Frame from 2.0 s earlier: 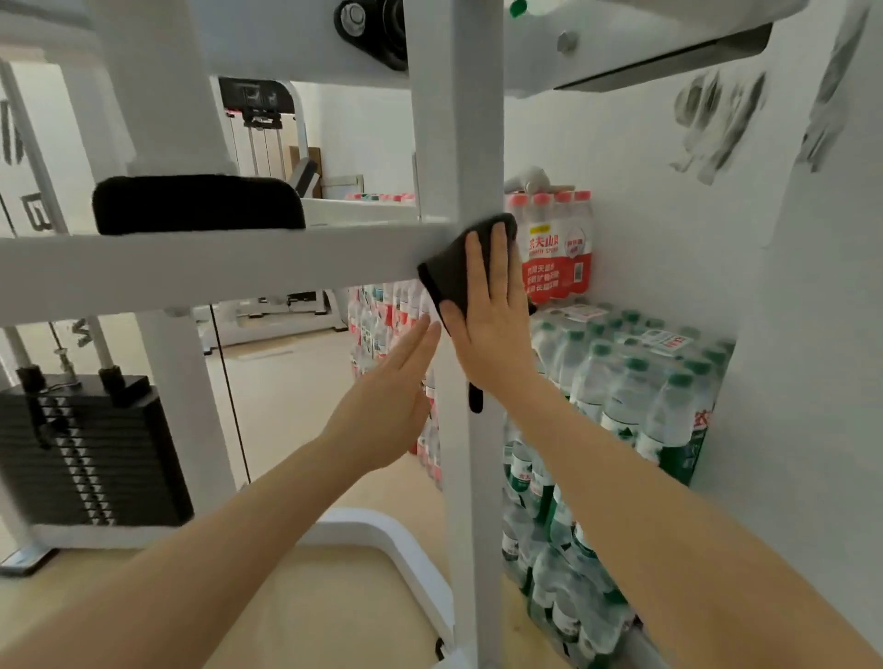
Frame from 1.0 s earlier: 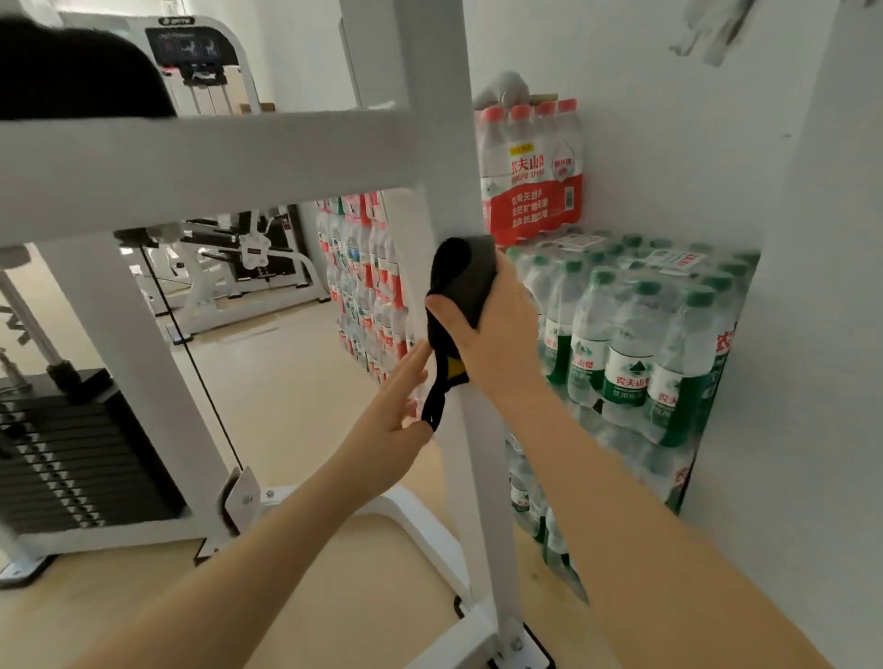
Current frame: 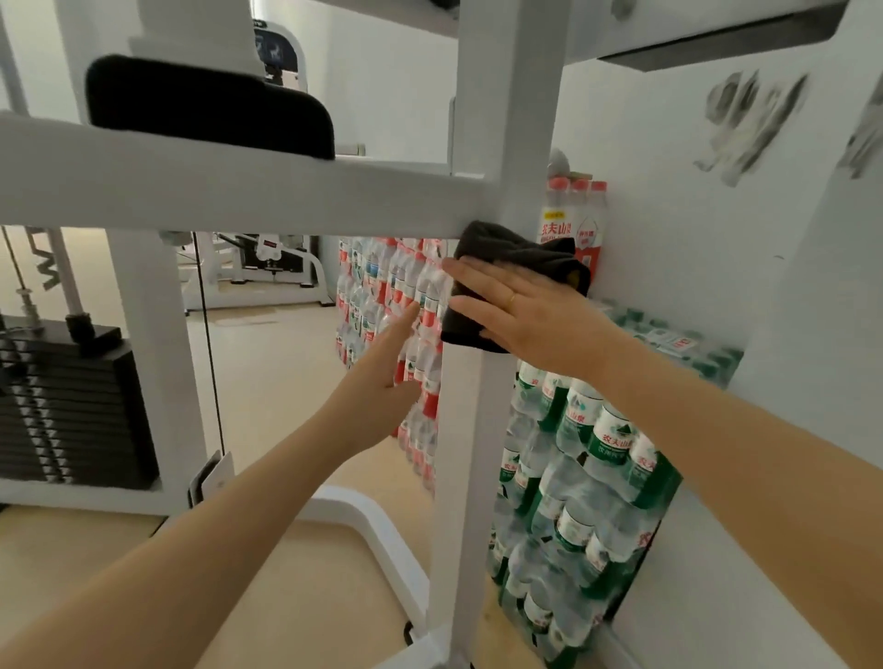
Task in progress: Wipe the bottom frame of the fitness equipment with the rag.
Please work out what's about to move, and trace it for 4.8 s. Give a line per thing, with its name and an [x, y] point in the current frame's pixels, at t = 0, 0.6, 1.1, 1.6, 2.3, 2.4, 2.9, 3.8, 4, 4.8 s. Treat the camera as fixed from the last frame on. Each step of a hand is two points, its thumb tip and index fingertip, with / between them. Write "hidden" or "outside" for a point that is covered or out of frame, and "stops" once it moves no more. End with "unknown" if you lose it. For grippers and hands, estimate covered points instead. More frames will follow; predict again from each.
dark gray rag: [508, 276] [492, 293] [488, 311] [515, 316] [493, 371] [488, 407] [486, 445] [468, 569] [464, 599] [474, 578]
left hand: [411, 379]/[420, 294] [392, 413]/[402, 341] [420, 421]/[430, 352] [449, 400]/[463, 321] [460, 422]/[471, 366] [452, 432]/[461, 381] [454, 481]/[452, 435] [457, 549]/[442, 513] [462, 581]/[442, 539] [439, 554]/[442, 542]
right hand: [489, 320]/[462, 286] [464, 337]/[481, 310] [456, 336]/[468, 303] [479, 337]/[511, 282] [467, 375]/[515, 342] [461, 415]/[504, 380] [470, 447]/[506, 412] [480, 556]/[475, 535] [475, 594]/[473, 566] [482, 562]/[476, 540]

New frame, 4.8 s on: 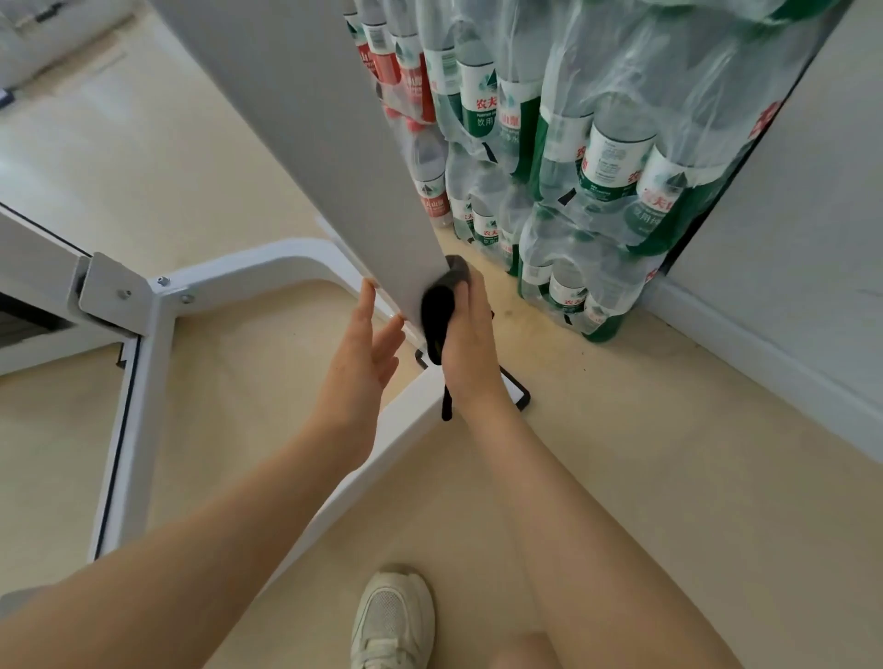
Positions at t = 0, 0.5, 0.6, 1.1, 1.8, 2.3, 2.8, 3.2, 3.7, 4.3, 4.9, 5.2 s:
dark gray rag: [443, 306] [397, 255] [328, 153] hidden hidden hidden [270, 62] [362, 208] [412, 283] [435, 337] [451, 355] [420, 323]
left hand: [368, 294]/[379, 270] [256, 214]/[260, 162] [161, 119]/[141, 2] unknown
right hand: [451, 279]/[429, 248] [389, 224]/[382, 151] [295, 109]/outside unknown

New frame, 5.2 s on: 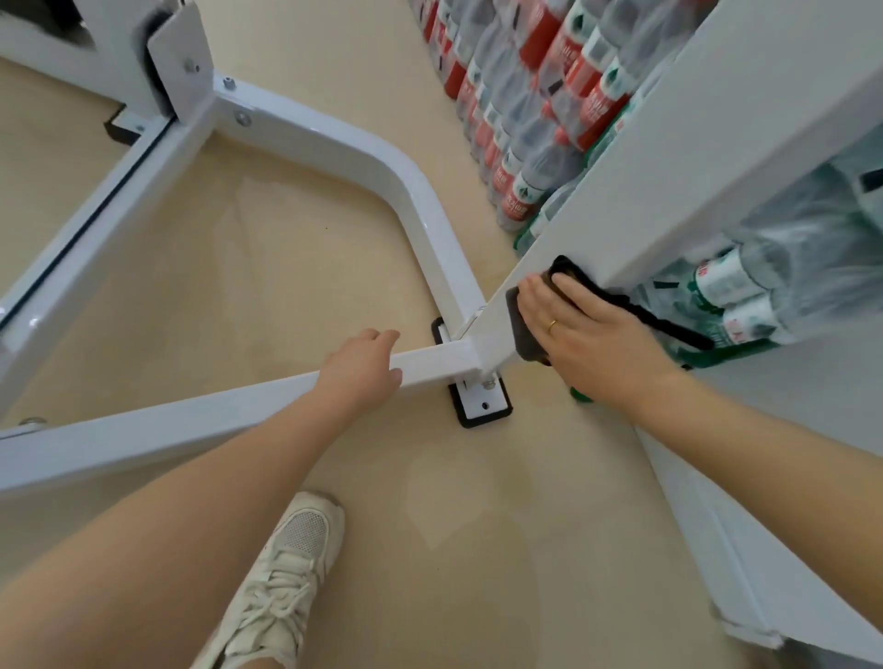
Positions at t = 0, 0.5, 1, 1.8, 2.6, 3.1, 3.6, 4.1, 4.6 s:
dark gray rag: [552, 310] hidden hidden [708, 187] outside [824, 163] [601, 307] [528, 367] [507, 369]
left hand: [398, 361]/[395, 324] outside unknown

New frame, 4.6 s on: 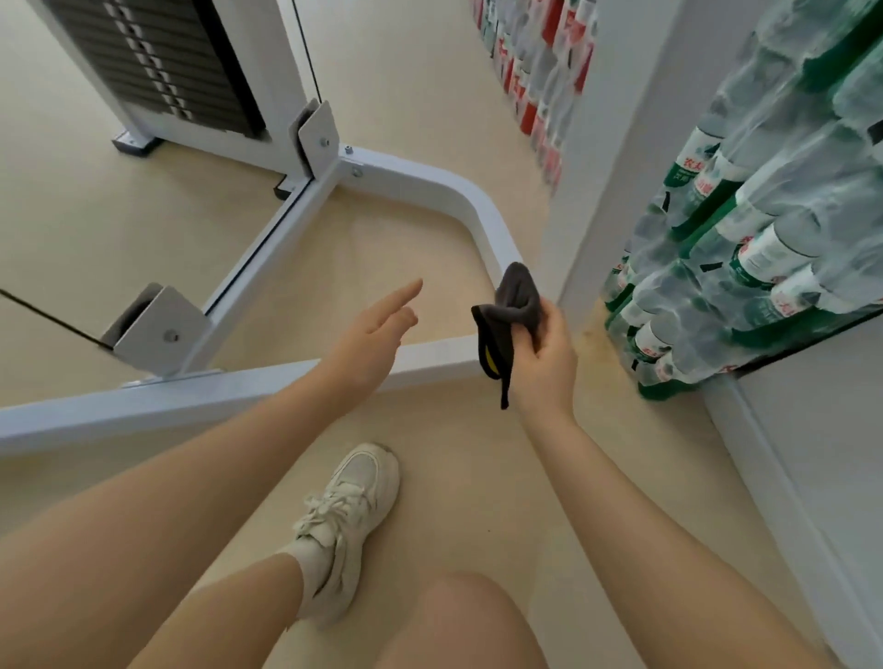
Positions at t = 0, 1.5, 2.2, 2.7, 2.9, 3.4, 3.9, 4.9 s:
dark gray rag: [508, 317] [470, 343] [473, 340] [442, 351] [493, 340] [430, 353] [346, 366] [339, 368]
left hand: [407, 307]/[423, 275] [397, 374]/[405, 331] [388, 375]/[384, 342] [384, 374]/[380, 349] [376, 373]/[379, 349] [342, 377]/[341, 346] [281, 387]/[294, 365] [217, 412]/[233, 380]
right hand: [515, 318]/[517, 293] [454, 351]/[461, 324] [460, 351]/[464, 323] [430, 371]/[425, 335] [481, 359]/[487, 324] [429, 375]/[412, 332] [334, 391]/[321, 351] [337, 383]/[319, 350]

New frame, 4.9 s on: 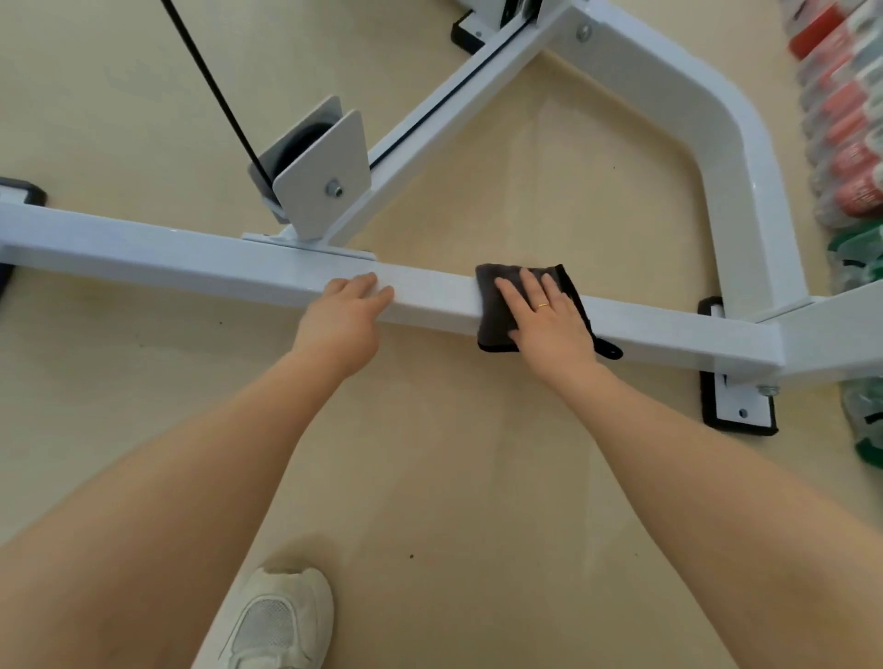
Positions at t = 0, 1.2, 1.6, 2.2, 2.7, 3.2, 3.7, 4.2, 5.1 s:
dark gray rag: [524, 303] [714, 336] [578, 313] [425, 288] [281, 277] [214, 260] [158, 247] [22, 232] [203, 253]
left hand: [363, 312]/[388, 274] [495, 313]/[501, 288] [480, 305]/[492, 277] [247, 301]/[251, 257] [195, 299]/[198, 245] [108, 296]/[102, 232] [28, 292]/[29, 226] outside [134, 297]/[127, 231]
right hand: [514, 321]/[503, 270] [692, 350]/[695, 296] [559, 329]/[553, 271] [417, 316]/[398, 250] [285, 306]/[243, 250] [220, 289]/[168, 233] [160, 271]/[115, 220] [29, 256]/outside [214, 282]/[162, 229]

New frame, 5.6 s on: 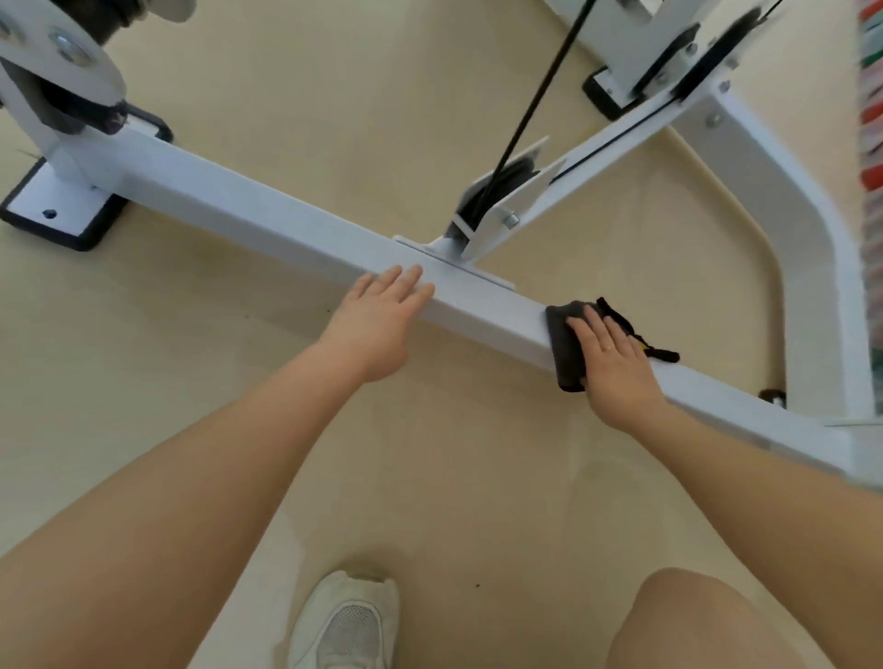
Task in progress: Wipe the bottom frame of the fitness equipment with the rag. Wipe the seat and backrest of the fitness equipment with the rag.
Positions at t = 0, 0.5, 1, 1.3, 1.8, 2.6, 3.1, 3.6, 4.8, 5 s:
dark gray rag: [586, 341] [652, 371] [616, 353] [718, 401] [722, 401] [661, 371] [555, 260] [358, 187] hidden hidden
left hand: [399, 323]/[431, 266] [480, 345]/[513, 302] [570, 378]/[594, 326] [576, 388]/[618, 352] [640, 406]/[673, 373] [598, 355]/[617, 317] [516, 263]/[529, 189] [315, 45]/[365, 36] unknown
right hand: [589, 366]/[575, 307] [639, 396]/[642, 362] [590, 368]/[601, 312] [692, 413]/[708, 361] [690, 420]/[714, 365] [650, 381]/[644, 340] [575, 247]/[552, 224] [426, 140]/outside unknown

